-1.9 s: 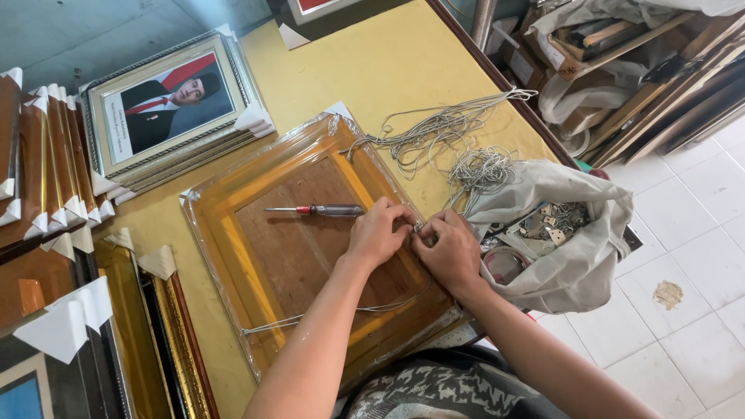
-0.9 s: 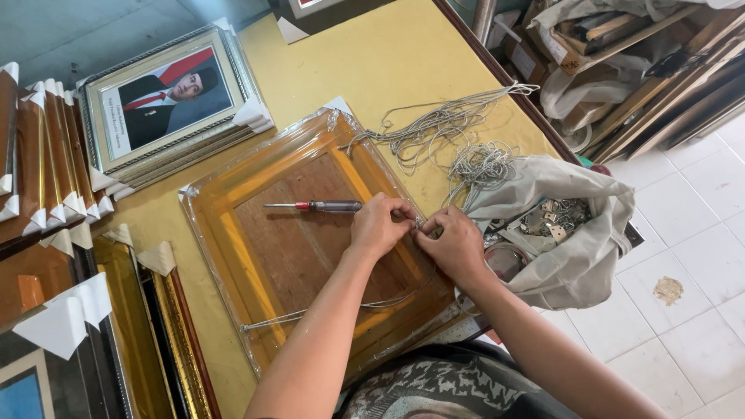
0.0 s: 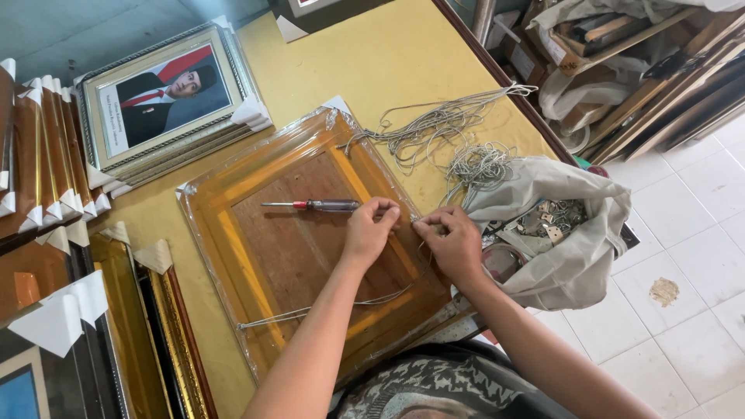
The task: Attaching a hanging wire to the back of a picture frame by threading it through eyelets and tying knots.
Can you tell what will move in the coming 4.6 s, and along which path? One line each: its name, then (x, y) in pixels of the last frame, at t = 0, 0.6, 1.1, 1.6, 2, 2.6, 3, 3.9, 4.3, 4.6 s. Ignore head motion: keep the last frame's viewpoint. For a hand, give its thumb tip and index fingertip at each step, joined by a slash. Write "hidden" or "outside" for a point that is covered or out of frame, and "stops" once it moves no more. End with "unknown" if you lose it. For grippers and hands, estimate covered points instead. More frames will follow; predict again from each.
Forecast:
silver hanging wire: (365, 303) (380, 300) (376, 306) (372, 306) (367, 308) (348, 308) (346, 306) (345, 306) (347, 301) (355, 300)
left hand: (396, 211)/(400, 209) (416, 227)/(419, 222) (417, 235)/(419, 232) (417, 233)/(417, 229) (410, 246)/(412, 246) (419, 245)/(417, 246) (420, 237)/(421, 236) (425, 236)/(427, 234) (423, 239)/(418, 238) (404, 235)/(401, 233)
right hand: (417, 226)/(422, 226) (424, 227)/(421, 225) (414, 234)/(417, 227) (424, 232)/(424, 210) (415, 245)/(415, 237) (425, 230)/(432, 242) (430, 222)/(435, 249) (427, 223)/(433, 243) (424, 226)/(434, 247) (432, 219)/(425, 213)

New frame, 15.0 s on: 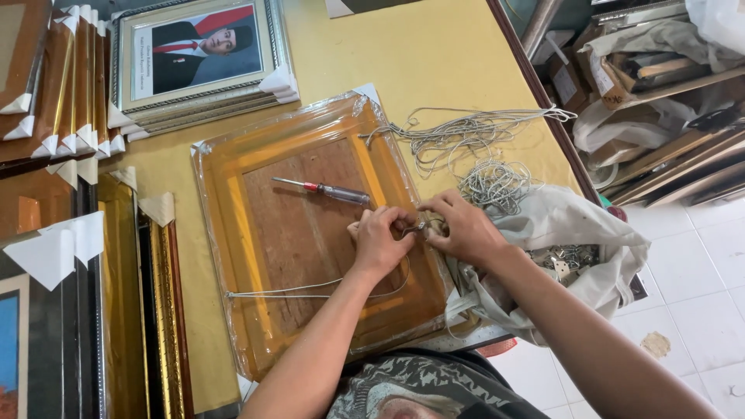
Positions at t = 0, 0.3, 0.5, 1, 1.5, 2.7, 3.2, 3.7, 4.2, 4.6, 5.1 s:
silver hanging wire: (338, 284) (338, 282) (340, 280) (338, 265) (334, 264) (322, 323) (315, 267) (320, 274) (324, 277) stops
left hand: (415, 236)/(408, 226) (415, 237)/(410, 226) (416, 238)/(410, 226) (419, 245)/(410, 227) (369, 266)/(361, 243) (370, 342)/(353, 316) (382, 247)/(382, 244) (392, 245)/(394, 242) (409, 233)/(403, 224) (407, 235)/(399, 219) (402, 237)/(404, 226)
right hand: (429, 236)/(426, 212) (425, 230)/(430, 225) (433, 220)/(439, 217) (454, 214)/(457, 214) (430, 237)/(440, 234) (410, 233)/(404, 227) (399, 235)/(402, 224) (407, 247)/(398, 242) (412, 251)/(403, 223) (410, 239)/(416, 200) (419, 229)/(420, 215)

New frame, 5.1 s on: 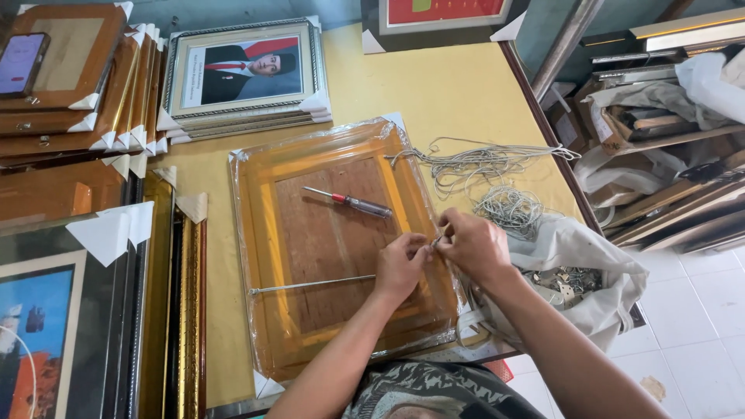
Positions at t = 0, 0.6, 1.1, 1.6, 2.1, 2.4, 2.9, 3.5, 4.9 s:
silver hanging wire: (350, 278) (352, 274) (353, 275) (347, 275) (342, 264) (343, 268) stops
left hand: (426, 246)/(427, 237) (444, 273)/(429, 270) (444, 279)/(426, 279) (419, 261)/(411, 263) (406, 254)/(405, 254) (410, 250)/(407, 248) (429, 255)/(419, 245) (422, 242)/(411, 239) (435, 247)/(423, 240)
right hand: (439, 242)/(441, 229) (444, 227)/(438, 228) (446, 221)/(440, 228) (444, 247)/(432, 235) (432, 259)/(425, 258) (429, 252)/(425, 254) (433, 252)/(434, 253) (442, 270)/(427, 236) (428, 252)/(439, 241)

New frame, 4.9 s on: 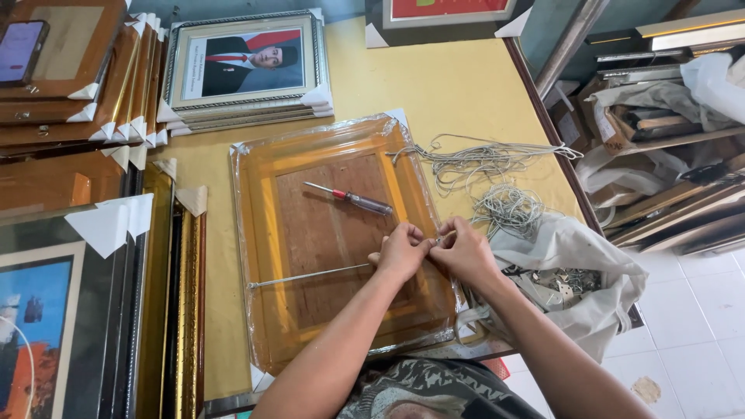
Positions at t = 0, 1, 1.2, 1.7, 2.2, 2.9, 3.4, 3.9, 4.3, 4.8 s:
black picture frame with abstract art and wooden back: (340, 236) (340, 236) (340, 236) (340, 236) (340, 236) (341, 244) (313, 195) (421, 214) (448, 222) (454, 201)
silver hanging wire: (342, 269) (353, 294) (351, 296) (352, 294) (345, 294) (345, 294) (312, 230) hidden hidden hidden
screwdriver with clear and red handle: (350, 198) (350, 198) (349, 201) (460, 214) (459, 220) (459, 220) (459, 220) hidden hidden hidden
left hand: (435, 244)/(423, 237) (405, 314)/(393, 298) (397, 312)/(381, 297) (389, 313)/(379, 292) (322, 300)/(299, 273) (217, 307)/(215, 304) (124, 418)/(60, 216) (438, 294)/(407, 236) (311, 269)/(269, 232) (334, 273)/(338, 245)
right hand: (428, 249)/(439, 238) (411, 226)/(407, 213) (363, 227)/(351, 221) (467, 245)/(464, 230) (425, 273)/(432, 247) (423, 254)/(433, 237) (357, 253)/(353, 262) (444, 268)/(422, 269) (469, 247)/(451, 248) (499, 242)/(478, 240)

